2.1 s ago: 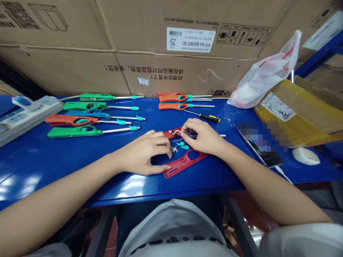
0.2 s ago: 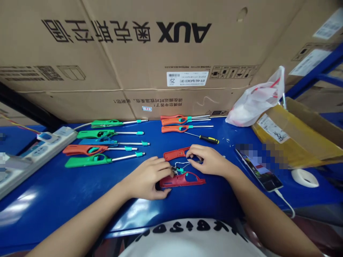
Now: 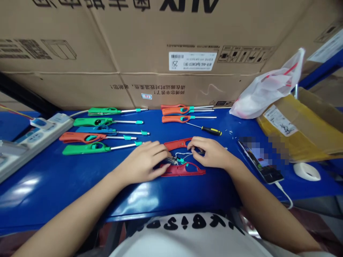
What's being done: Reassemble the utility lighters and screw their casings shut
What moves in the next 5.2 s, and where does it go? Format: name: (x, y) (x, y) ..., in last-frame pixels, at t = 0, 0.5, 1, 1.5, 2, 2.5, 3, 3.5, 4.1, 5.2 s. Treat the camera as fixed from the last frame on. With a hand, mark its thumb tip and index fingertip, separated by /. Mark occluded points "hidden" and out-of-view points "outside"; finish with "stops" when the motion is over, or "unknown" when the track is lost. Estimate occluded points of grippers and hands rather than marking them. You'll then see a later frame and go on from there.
red lighter casing base half: (182, 170) (182, 170) (181, 170) (179, 171) (181, 170) (181, 170) (181, 170) (181, 162) (177, 153) (178, 153)
metal nozzle tube with wires: (199, 153) (201, 153) (200, 157) (194, 153) (202, 155) (197, 154) (204, 158) (204, 157) (200, 153) (201, 154)
teal plastic trigger: (181, 161) (181, 161) (181, 161) (181, 161) (197, 149) (197, 147) stops
clear fuel tank: (170, 161) (170, 159) (170, 158) (172, 161) (169, 158) (170, 158) (169, 158) (170, 155) (169, 146) (169, 146)
left hand: (168, 165)/(170, 160) (167, 159)/(168, 157) (174, 178)/(172, 166) (175, 178)/(173, 167) (168, 160)/(170, 157) (171, 161)/(175, 153) (169, 162)/(172, 157) (169, 163)/(173, 159) (166, 154)/(168, 150) (169, 159)/(172, 149)
right hand: (195, 152)/(189, 152) (200, 158)/(195, 153) (198, 158)/(197, 159) (188, 162)/(188, 157) (197, 149)/(196, 150) (191, 152)/(192, 153) (204, 157)/(202, 154) (203, 158)/(202, 157) (201, 154)/(197, 154) (203, 155)/(197, 154)

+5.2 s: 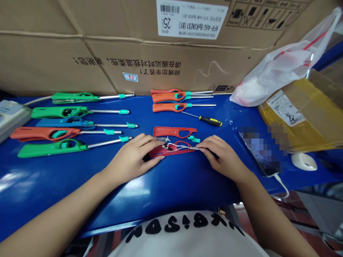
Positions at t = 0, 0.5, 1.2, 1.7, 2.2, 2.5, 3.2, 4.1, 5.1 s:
metal nozzle tube with wires: (199, 148) (200, 148) (199, 149) (200, 148) (202, 149) (201, 149) (200, 147) (201, 148) (209, 151)
left hand: (162, 156)/(166, 145) (161, 156)/(166, 147) (166, 154)/(168, 150) (168, 149)/(170, 145) (169, 150)/(173, 146) (171, 151)/(174, 147) (171, 150)/(175, 146) (169, 150)/(172, 146) (169, 151)/(172, 146)
right hand: (202, 150)/(195, 149) (205, 149)/(199, 147) (204, 151)/(198, 148) (204, 151)/(196, 148) (204, 152)/(196, 148) (204, 151)/(196, 149) (206, 148)/(193, 149) (202, 150)/(195, 148) (189, 156)/(188, 157)

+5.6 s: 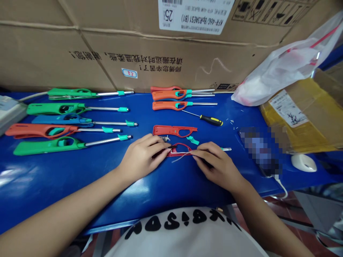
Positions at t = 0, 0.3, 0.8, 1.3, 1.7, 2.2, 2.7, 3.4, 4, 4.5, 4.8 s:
teal plastic trigger: (193, 141) (193, 141) (192, 137) (179, 149) stops
right hand: (197, 157)/(190, 154) (208, 143)/(206, 142) (193, 139)/(193, 140) (183, 149)/(179, 148) (182, 150)/(177, 149) (180, 151)/(174, 150) (178, 156)/(175, 149) (181, 153)/(177, 147) (188, 156)/(182, 147) (199, 157)/(195, 156) (195, 158)/(193, 155)

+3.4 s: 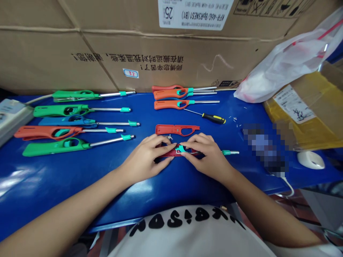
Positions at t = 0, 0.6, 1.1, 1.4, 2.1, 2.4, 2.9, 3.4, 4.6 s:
right hand: (184, 152)/(179, 146) (191, 155)/(184, 146) (202, 155)/(197, 154) (198, 157)/(195, 153) (198, 165)/(198, 166) (199, 167)/(193, 159) (189, 152)/(186, 152) (188, 154)/(187, 154) (193, 159)/(184, 150)

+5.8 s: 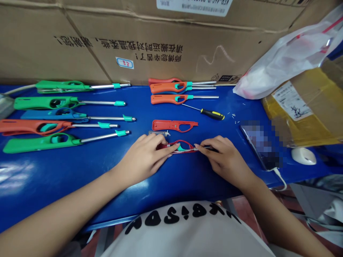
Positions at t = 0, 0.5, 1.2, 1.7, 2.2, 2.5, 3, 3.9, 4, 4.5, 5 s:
metal nozzle tube with wires: (211, 148) (212, 146) (212, 144) (211, 144) (211, 143) (211, 143) stops
teal plastic trigger: (182, 148) (181, 148) (181, 148) (179, 146) (178, 146) stops
left hand: (169, 153)/(179, 146) (170, 154)/(180, 146) (170, 153)/(179, 145) (168, 157)/(175, 151) (167, 156)/(175, 151) (168, 155)/(174, 152) (167, 153)/(173, 145) (167, 153)/(170, 144) (167, 152)/(170, 144) (166, 151)/(168, 134) (167, 152)/(169, 136)
right hand: (208, 151)/(193, 148) (201, 156)/(193, 141) (191, 152)/(189, 153) (189, 153)/(188, 151) (191, 154)/(187, 151) (192, 154)/(187, 153) (189, 156)/(179, 145) (190, 155)/(178, 143) (189, 156)/(177, 143) (188, 155)/(179, 139) (187, 155)/(179, 141)

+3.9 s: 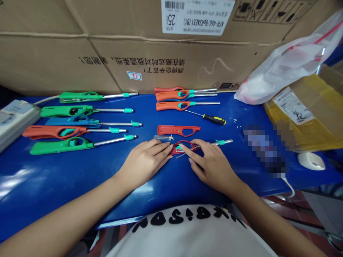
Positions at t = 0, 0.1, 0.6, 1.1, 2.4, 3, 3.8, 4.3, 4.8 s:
clear fuel tank: (163, 138) (163, 138) (163, 138) (163, 138) (164, 139) (167, 142) (169, 155) stops
left hand: (171, 155)/(174, 148) (171, 155)/(173, 147) (171, 154)/(172, 137) (171, 154)/(173, 140) (162, 140)/(163, 138) (166, 139)/(169, 146) (173, 153)/(173, 157) stops
right hand: (193, 159)/(181, 146) (192, 159)/(181, 147) (192, 159)/(182, 143) (190, 158)/(182, 144) (187, 157)/(185, 157) (188, 156)/(186, 158) (188, 155)/(183, 154) stops

